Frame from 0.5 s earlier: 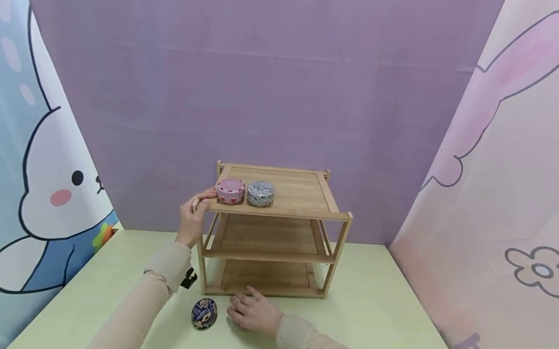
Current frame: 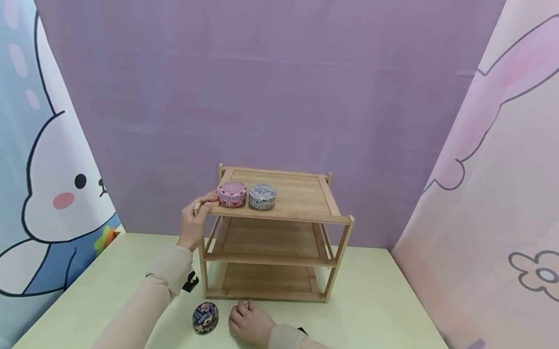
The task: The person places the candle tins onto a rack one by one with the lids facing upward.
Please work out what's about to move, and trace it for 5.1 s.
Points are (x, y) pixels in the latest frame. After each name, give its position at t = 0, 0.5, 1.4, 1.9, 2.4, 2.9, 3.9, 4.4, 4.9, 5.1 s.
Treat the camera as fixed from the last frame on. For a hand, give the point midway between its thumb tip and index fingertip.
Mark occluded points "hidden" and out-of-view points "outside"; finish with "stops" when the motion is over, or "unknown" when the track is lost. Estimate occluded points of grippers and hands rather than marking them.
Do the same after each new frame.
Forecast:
pink patterned candle tin: hidden hidden (255, 308) (260, 294) (263, 291) (263, 290) (277, 280) (285, 262) (291, 240) (293, 228)
right hand: (233, 324) (236, 321) (249, 307) (250, 297) (254, 293) (255, 294) (267, 283) (275, 264) (279, 240) (282, 227)

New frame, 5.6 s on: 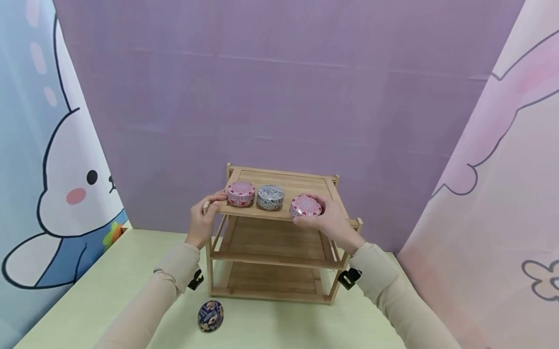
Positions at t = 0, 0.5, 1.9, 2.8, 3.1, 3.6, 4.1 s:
pink patterned candle tin: (306, 208) (307, 194) (301, 199) stops
right hand: (296, 206) (298, 191) (293, 194) (292, 194) (291, 194) (295, 191) (310, 178)

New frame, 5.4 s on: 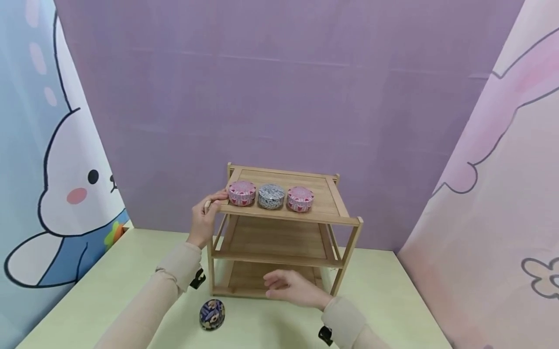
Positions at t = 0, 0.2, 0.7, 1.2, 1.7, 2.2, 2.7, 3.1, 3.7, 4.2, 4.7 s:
dark blue patterned candle tin: (211, 314) (211, 314) (211, 314) (211, 314) hidden hidden hidden hidden (225, 303) (242, 294) (253, 283)
right hand: (262, 287) (251, 294) (232, 308) (211, 313) (201, 322) (201, 323) (203, 319) (205, 315) (222, 300) (237, 293) (242, 285)

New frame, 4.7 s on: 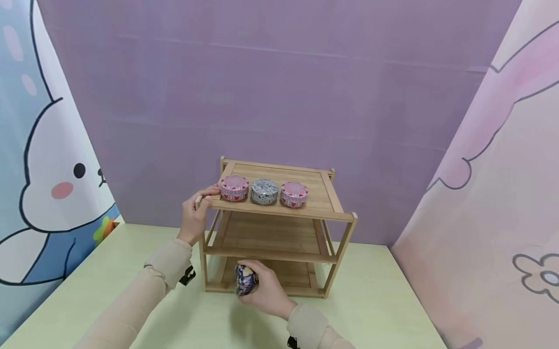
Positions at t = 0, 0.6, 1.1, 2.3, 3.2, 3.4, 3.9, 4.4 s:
dark blue patterned candle tin: (245, 280) (250, 278) (257, 274) (268, 275) (309, 235) (319, 223) (332, 202) (333, 193)
right hand: (234, 282) (240, 280) (248, 276) (257, 278) (298, 235) (308, 222) (321, 200) (323, 189)

